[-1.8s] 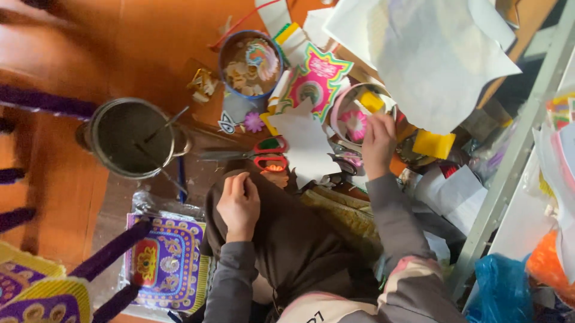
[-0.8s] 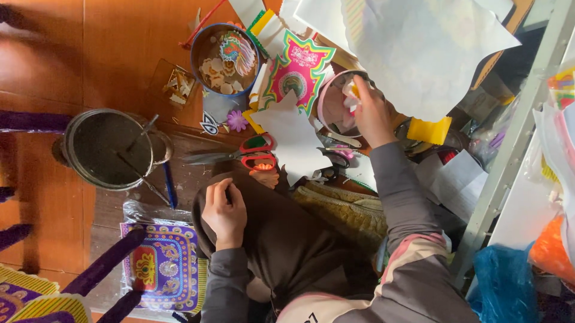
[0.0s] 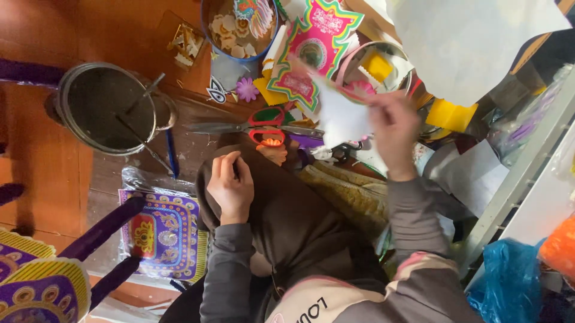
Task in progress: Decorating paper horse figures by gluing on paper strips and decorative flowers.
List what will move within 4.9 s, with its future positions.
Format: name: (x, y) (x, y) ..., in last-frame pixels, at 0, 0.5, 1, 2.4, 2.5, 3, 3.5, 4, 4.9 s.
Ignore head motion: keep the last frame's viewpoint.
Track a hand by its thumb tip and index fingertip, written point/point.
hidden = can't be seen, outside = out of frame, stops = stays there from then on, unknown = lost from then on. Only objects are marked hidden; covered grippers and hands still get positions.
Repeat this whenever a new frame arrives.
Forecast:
bunch of paper cutouts with pink flower: (370, 76) (370, 76) (370, 76) (372, 72) (378, 72) (376, 75) (374, 77) (382, 75) (381, 83)
large white scalloped paper cutout: (340, 112) (362, 155) stops
right hand: (369, 105)/(363, 102) (383, 135)/(383, 127) (282, 84)/(283, 51) (369, 87)/(380, 62) (384, 75)/(383, 66) (387, 78)/(384, 58) (373, 93)/(379, 56) (369, 100)/(373, 97) (408, 90)/(405, 85)

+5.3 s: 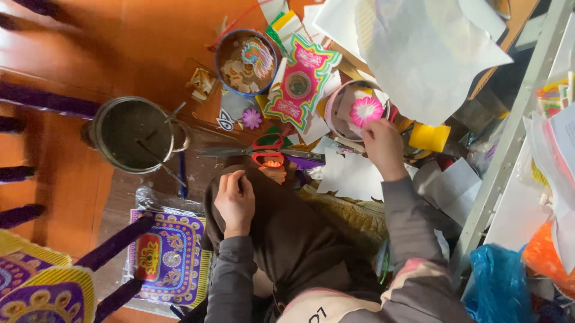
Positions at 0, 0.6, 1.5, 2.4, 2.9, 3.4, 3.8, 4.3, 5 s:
white fringed paper forelock: (358, 131) (186, 274) outside outside hidden hidden hidden hidden hidden
left hand: (241, 175)/(243, 172) (191, 289)/(175, 286) outside outside unknown
right hand: (359, 134)/(360, 132) (189, 266)/(180, 262) outside outside unknown

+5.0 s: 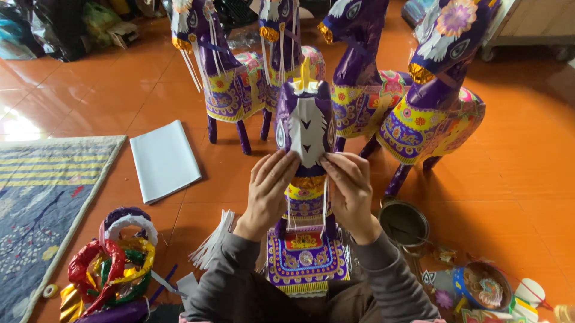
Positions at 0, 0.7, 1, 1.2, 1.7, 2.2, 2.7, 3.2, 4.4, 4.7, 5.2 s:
blue pen: hidden (384, 247) (384, 254) (380, 242) (369, 200) (362, 74) (339, 67) (273, 49) (368, 253) (376, 259) (376, 259)
left hand: (274, 179)/(298, 160) (264, 187)/(259, 177) (283, 209)/(265, 194) (259, 223)/(236, 207) (293, 195)/(274, 160) (301, 180)/(285, 147) (305, 175)/(285, 144) (306, 174)/(284, 144) (283, 260)/(283, 255) (309, 262)/(311, 260) (333, 268)/(338, 267)
right hand: (337, 168)/(322, 158) (455, 286)/(449, 295) (366, 266)/(360, 261) (361, 256)/(361, 256) (366, 211)/(367, 208) (369, 59)/(370, 65) (339, 57)/(343, 68) (265, 62)/(278, 61) (367, 263)/(366, 255) (396, 272)/(395, 264) outside

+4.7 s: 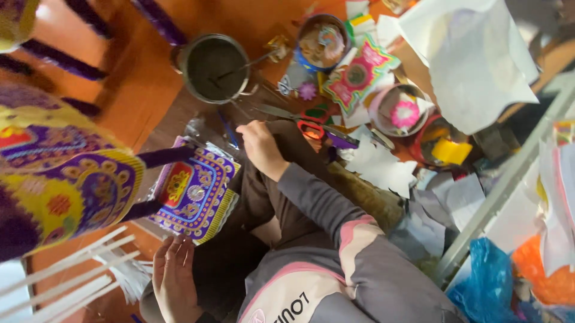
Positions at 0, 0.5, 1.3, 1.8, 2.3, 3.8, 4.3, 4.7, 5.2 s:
purple paper horse ear: (340, 141) (340, 141) (340, 141) (340, 139) (338, 144) (202, 217) (204, 209) (203, 213) (220, 227)
left hand: (168, 254)/(171, 240) (195, 222)/(198, 210) (203, 217)/(208, 208) (203, 226)/(207, 218) (206, 230)/(211, 220) (199, 223)/(202, 217) (196, 221)/(195, 214) (206, 213)/(206, 206) (220, 229)/(224, 227)
right hand: (248, 135)/(240, 130) (415, 137)/(414, 141) (411, 131)/(407, 133) (346, 140)/(349, 139) (337, 150)/(342, 154) (189, 102)/(195, 85) (198, 113)/(196, 101) (203, 211)/(184, 221) (218, 226)/(215, 229)

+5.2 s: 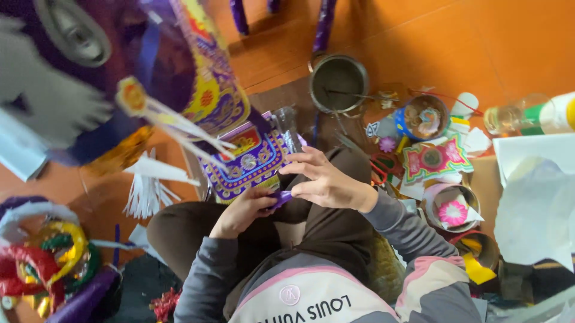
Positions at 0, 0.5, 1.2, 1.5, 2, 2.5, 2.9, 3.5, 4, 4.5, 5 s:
purple paper horse ear: (281, 197) (273, 181) (283, 172) (288, 173) (305, 173) (255, 176) (250, 185) (252, 185) (256, 186) (268, 179) (259, 162)
small gold foil strip: hidden hidden hidden (408, 101) (349, 131) (270, 170) (249, 182) (260, 175) (265, 175) (273, 173) hidden
left hand: (277, 199)/(279, 200) (269, 188)/(271, 185) (279, 177)/(279, 176) (284, 181)/(286, 184) (293, 177)/(304, 173) (247, 184)/(255, 174) (248, 190)/(251, 179) (255, 188)/(254, 183) (259, 190)/(260, 186) (270, 179)/(271, 178) (268, 164)/(255, 158)
right hand: (293, 194)/(295, 194) (387, 109)/(385, 110) (384, 93)/(384, 98) (409, 98)/(417, 92) (307, 179)/(301, 147) (274, 173)/(273, 172) (252, 183)/(254, 180) (257, 183)/(262, 138) (260, 182)/(264, 136) (280, 167)/(285, 145) (302, 146)/(302, 134)

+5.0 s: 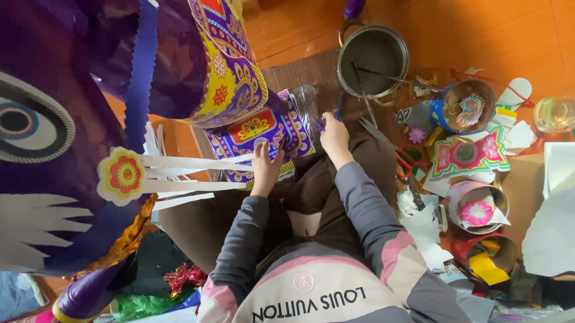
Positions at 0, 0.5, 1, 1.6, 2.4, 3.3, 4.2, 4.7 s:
purple paper horse ear: (319, 125) (292, 159) (276, 163) (275, 163) (298, 181) (296, 170) (317, 163) (295, 183)
small gold foil strip: hidden hidden hidden hidden hidden hidden (424, 120) (302, 184)
left hand: (284, 153)/(270, 144) (293, 164)/(293, 151) (268, 171)/(272, 161) (264, 173)/(269, 166) (296, 191)/(301, 187) (292, 177)/(298, 175) (312, 177)/(312, 174) (308, 191)/(304, 173)
right hand: (322, 133)/(323, 119) (297, 156)/(293, 146) (305, 141)/(304, 146) (329, 85)/(338, 70) (308, 196)/(297, 199) (428, 90)/(432, 92) (431, 118)/(429, 120) (306, 177)/(309, 177)

